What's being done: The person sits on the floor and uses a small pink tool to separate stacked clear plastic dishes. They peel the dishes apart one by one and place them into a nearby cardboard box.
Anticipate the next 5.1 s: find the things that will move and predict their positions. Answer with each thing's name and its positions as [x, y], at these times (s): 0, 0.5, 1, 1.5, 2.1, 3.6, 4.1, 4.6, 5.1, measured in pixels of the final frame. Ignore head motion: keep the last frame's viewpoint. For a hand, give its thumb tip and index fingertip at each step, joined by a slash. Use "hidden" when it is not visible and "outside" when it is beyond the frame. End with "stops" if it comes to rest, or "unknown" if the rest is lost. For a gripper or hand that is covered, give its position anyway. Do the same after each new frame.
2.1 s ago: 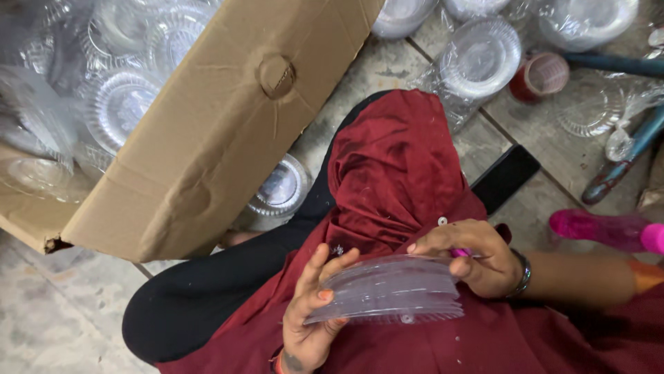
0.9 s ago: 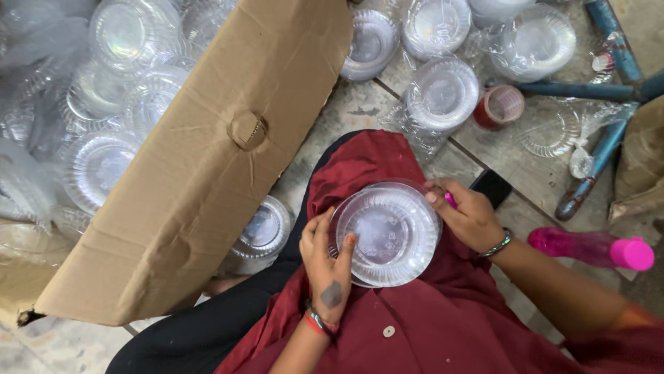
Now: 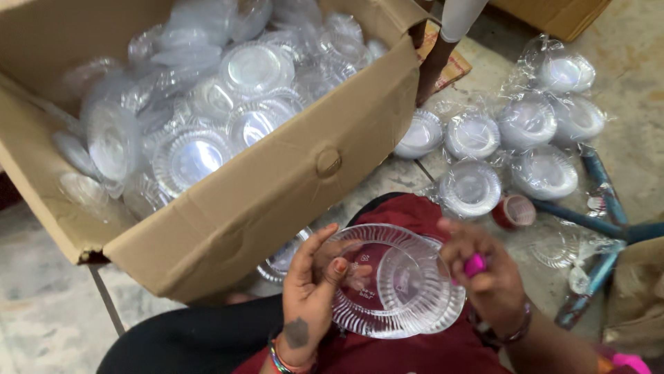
clear plastic plate: [386, 280] [369, 342] [371, 346] [426, 317] [406, 360] [389, 358] [385, 370] [391, 371] outside
small pink knife: [473, 266] [417, 284] [421, 290] [498, 275] [461, 307] [463, 301] [432, 311] [467, 345] [466, 329]
left hand: [343, 263]/[334, 228] [340, 299]/[352, 265] [352, 299]/[366, 268] [387, 287]/[399, 251] [383, 315]/[396, 279] [368, 310]/[380, 276] [369, 319]/[389, 289] [371, 318]/[390, 292] [370, 325]/[388, 297]
right hand: [466, 270]/[441, 227] outside/[414, 287] outside/[411, 285] [507, 332]/[476, 270] outside/[442, 296] [467, 328]/[455, 313] outside/[425, 307] outside/[457, 329] outside/[456, 333]

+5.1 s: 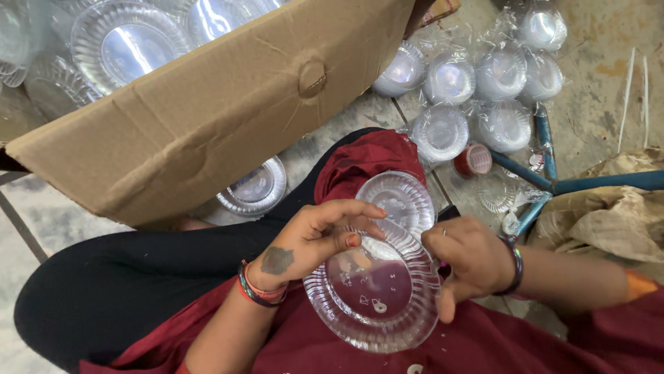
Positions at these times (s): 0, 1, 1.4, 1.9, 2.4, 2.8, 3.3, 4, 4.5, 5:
clear plastic plate: [372, 285] [370, 197] [377, 232] [359, 177] [344, 179] [359, 203] [336, 183] [359, 201] [356, 202] [348, 192]
small pink knife: [443, 245] [444, 219] [439, 201] [435, 202] [431, 204] [441, 203] [433, 190] [428, 182] [426, 187] [420, 207]
left hand: [361, 239]/[380, 214] [332, 190]/[318, 154] [338, 197]/[340, 169] [309, 180]/[294, 152] [301, 179]/[288, 152] [313, 180]/[308, 153] [285, 170]/[274, 145] [307, 177]/[304, 141] [304, 177]/[300, 143] [298, 175]/[288, 143]
right hand: [445, 326]/[432, 249] [433, 228]/[424, 185] [421, 201]/[406, 164] [408, 197]/[421, 145] [404, 193]/[412, 149] [406, 192]/[408, 159] [448, 181]/[421, 181] [424, 270]/[408, 180] [417, 264]/[417, 181] [404, 237]/[413, 192]

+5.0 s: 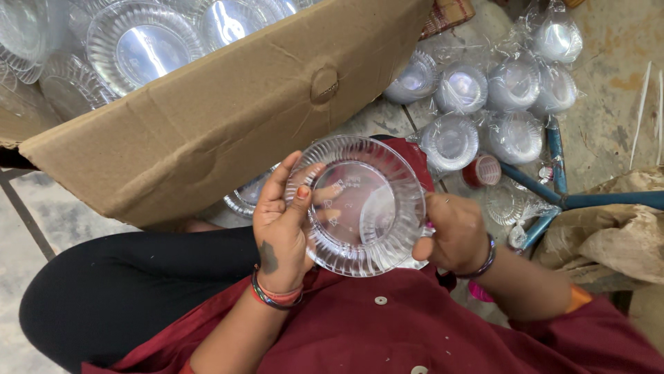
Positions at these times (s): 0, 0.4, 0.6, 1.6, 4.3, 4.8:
clear plastic plate: [355, 206] [359, 208] [358, 209] [351, 199] [365, 169] [336, 193]
small pink knife: [428, 224] [435, 201] [430, 203] [427, 213] hidden [403, 205]
left hand: [305, 187]/[296, 154] [312, 188]/[305, 153] [309, 187]/[303, 153] [301, 186]/[290, 154] [327, 162]/[317, 136] [294, 180]/[286, 153]
right hand: [410, 255]/[421, 208] [417, 279]/[426, 192] [409, 279]/[420, 188] [402, 252]/[420, 202] [386, 218]/[404, 155] [375, 254]/[395, 192]

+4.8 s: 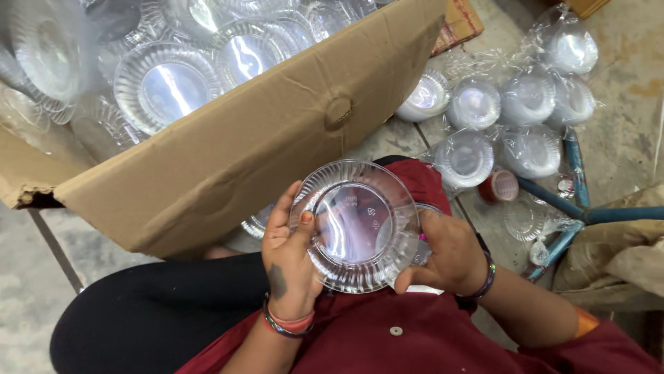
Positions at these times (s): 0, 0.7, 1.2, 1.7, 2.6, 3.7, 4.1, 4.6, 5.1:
clear plastic plate: [354, 225] [363, 205] [348, 221] [342, 210] [363, 139] [327, 160] stops
small pink knife: [422, 238] [419, 205] [417, 233] [419, 225] [402, 115] [354, 85] [350, 86] [347, 87] [353, 83]
large cardboard box: [213, 104] [213, 104] [213, 104] [213, 104] [191, 35] [197, 22] [218, 14] [210, 17] [212, 9]
left hand: [312, 215]/[302, 186] [310, 203]/[300, 176] [302, 218]/[290, 191] [307, 218]/[292, 192] [168, 130]/[213, 131] [282, 166]/[267, 156] [253, 186]/[260, 177] [245, 193]/[253, 181] [262, 179]/[263, 168]
right hand: [395, 289]/[413, 223] [400, 243]/[418, 191] [391, 278]/[417, 229] [398, 229]/[400, 218] [390, 117]/[395, 115] [315, 110]/[319, 77] [313, 104]/[318, 78] stops

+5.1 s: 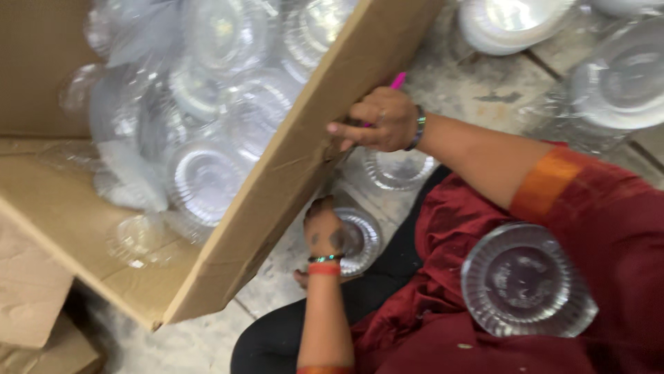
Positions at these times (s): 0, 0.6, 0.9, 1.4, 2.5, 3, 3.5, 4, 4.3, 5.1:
clear plastic plate: hidden hidden hidden [518, 292] [520, 335] outside outside outside outside outside
small pink knife: [381, 105] [379, 116] [378, 119] [374, 128] [403, 159] outside outside outside outside outside
large cardboard box: [197, 135] [200, 157] [209, 164] [252, 167] [220, 236] [187, 322] stops
left hand: [336, 210]/[334, 197] [471, 279]/[458, 275] [458, 274]/[455, 272] [484, 294]/[473, 265] [443, 319]/[439, 312] outside outside outside outside outside
right hand: [342, 148]/[330, 132] [340, 155]/[328, 141] [342, 153]/[329, 141] [340, 157]/[328, 143] [388, 173]/[378, 149] outside outside outside outside outside

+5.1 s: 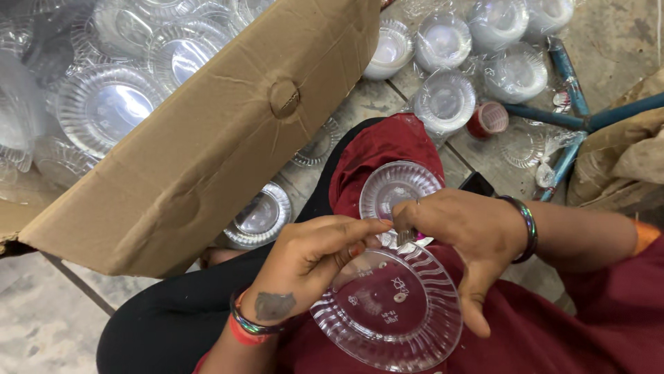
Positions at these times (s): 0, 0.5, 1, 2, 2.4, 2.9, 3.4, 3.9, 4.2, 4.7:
clear plastic plate: [386, 302] [384, 306] [384, 305] [390, 309] [375, 264] [403, 270] [408, 275] [402, 274] [394, 242] [392, 243]
small pink knife: [415, 238] [414, 248] [454, 278] [462, 285] [476, 256] [443, 218] [454, 237] [472, 266] [481, 231] [453, 204]
left hand: [359, 249]/[381, 224] [350, 259]/[385, 231] [349, 254]/[381, 231] [360, 252]/[385, 233] [332, 220]/[343, 194] [351, 225]/[360, 196] [358, 231]/[371, 203] [351, 232]/[360, 203] [347, 218]/[344, 187] [360, 218]/[364, 189]
right hand: [492, 331]/[407, 234] [489, 339]/[428, 239] [473, 351]/[455, 260] [470, 364]/[458, 269] [481, 309]/[459, 258] [519, 327]/[423, 219] [496, 342]/[451, 230] [476, 328]/[477, 256] [460, 258]/[448, 219] [426, 211]/[411, 183]

